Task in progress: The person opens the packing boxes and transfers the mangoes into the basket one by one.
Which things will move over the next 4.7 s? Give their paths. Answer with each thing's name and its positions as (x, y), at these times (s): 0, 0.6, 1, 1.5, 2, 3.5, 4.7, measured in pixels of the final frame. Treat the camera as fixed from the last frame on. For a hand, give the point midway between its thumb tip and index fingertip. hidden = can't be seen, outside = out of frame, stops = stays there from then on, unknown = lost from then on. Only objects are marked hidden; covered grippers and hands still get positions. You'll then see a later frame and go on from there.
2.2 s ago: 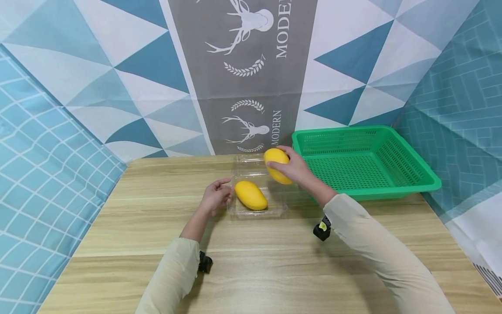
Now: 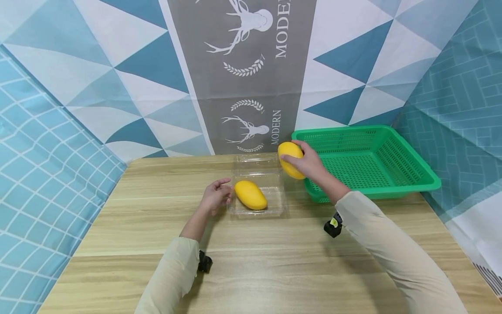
yellow mango: (293, 160) (296, 159) (299, 158) (303, 157) (306, 157) (318, 157) (324, 157)
right hand: (284, 148) (288, 146) (292, 145) (296, 143) (299, 143) (313, 143) (319, 144)

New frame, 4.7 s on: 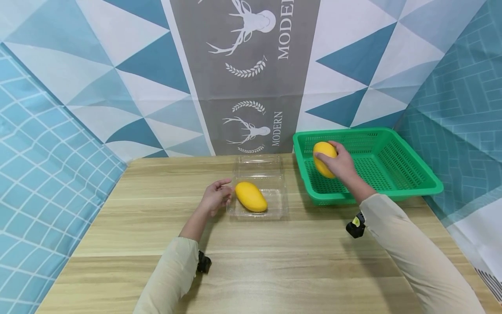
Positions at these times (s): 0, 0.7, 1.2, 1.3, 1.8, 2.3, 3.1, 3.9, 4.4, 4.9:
yellow mango: (325, 160) (332, 160) (334, 161) (335, 161) (337, 161) (340, 161) (347, 162) (349, 163) stops
right hand: (321, 146) (328, 146) (331, 147) (332, 147) (334, 147) (337, 147) (344, 148) (347, 149) stops

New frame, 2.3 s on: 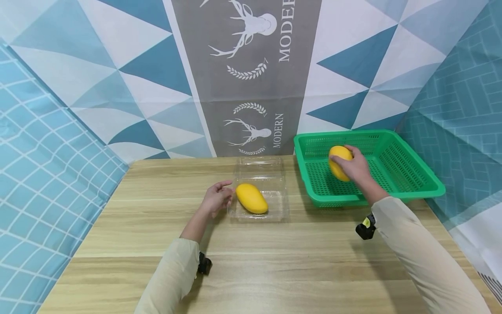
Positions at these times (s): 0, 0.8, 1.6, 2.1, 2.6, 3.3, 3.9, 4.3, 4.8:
yellow mango: (341, 163) (348, 164) (350, 165) (350, 165) (352, 165) (352, 166) (351, 168) (350, 170) (348, 172)
right hand: (338, 149) (345, 150) (348, 151) (348, 151) (349, 151) (350, 152) (348, 156) (347, 157) (343, 162)

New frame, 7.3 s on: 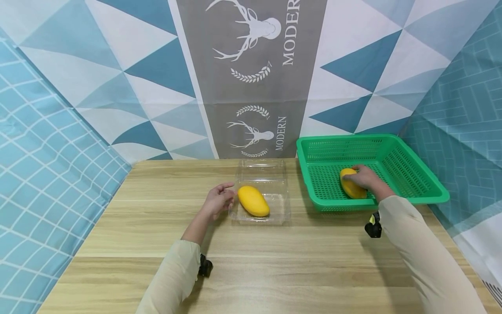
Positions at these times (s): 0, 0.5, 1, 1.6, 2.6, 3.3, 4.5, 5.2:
right hand: (347, 172) (350, 171) (354, 165) (352, 159) (346, 154) (341, 153) (330, 152) (322, 153)

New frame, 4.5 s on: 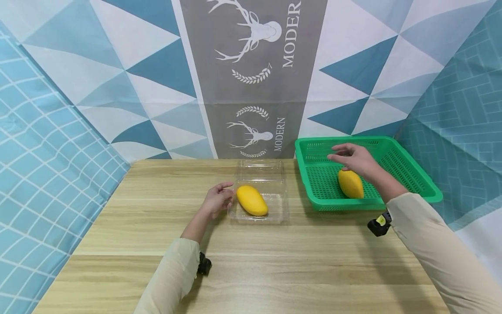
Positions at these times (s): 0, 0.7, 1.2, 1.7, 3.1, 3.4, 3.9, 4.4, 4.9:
right hand: (327, 152) (320, 154) (314, 156) (308, 158) (292, 162) (288, 164) (284, 165) (276, 169) (271, 173)

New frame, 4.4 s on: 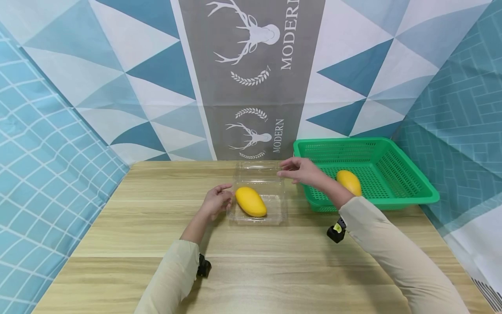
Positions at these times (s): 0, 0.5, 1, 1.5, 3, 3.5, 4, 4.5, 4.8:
right hand: (275, 170) (269, 174) (265, 178) (260, 181) (253, 188) (251, 189) (249, 190) (246, 192) (244, 193)

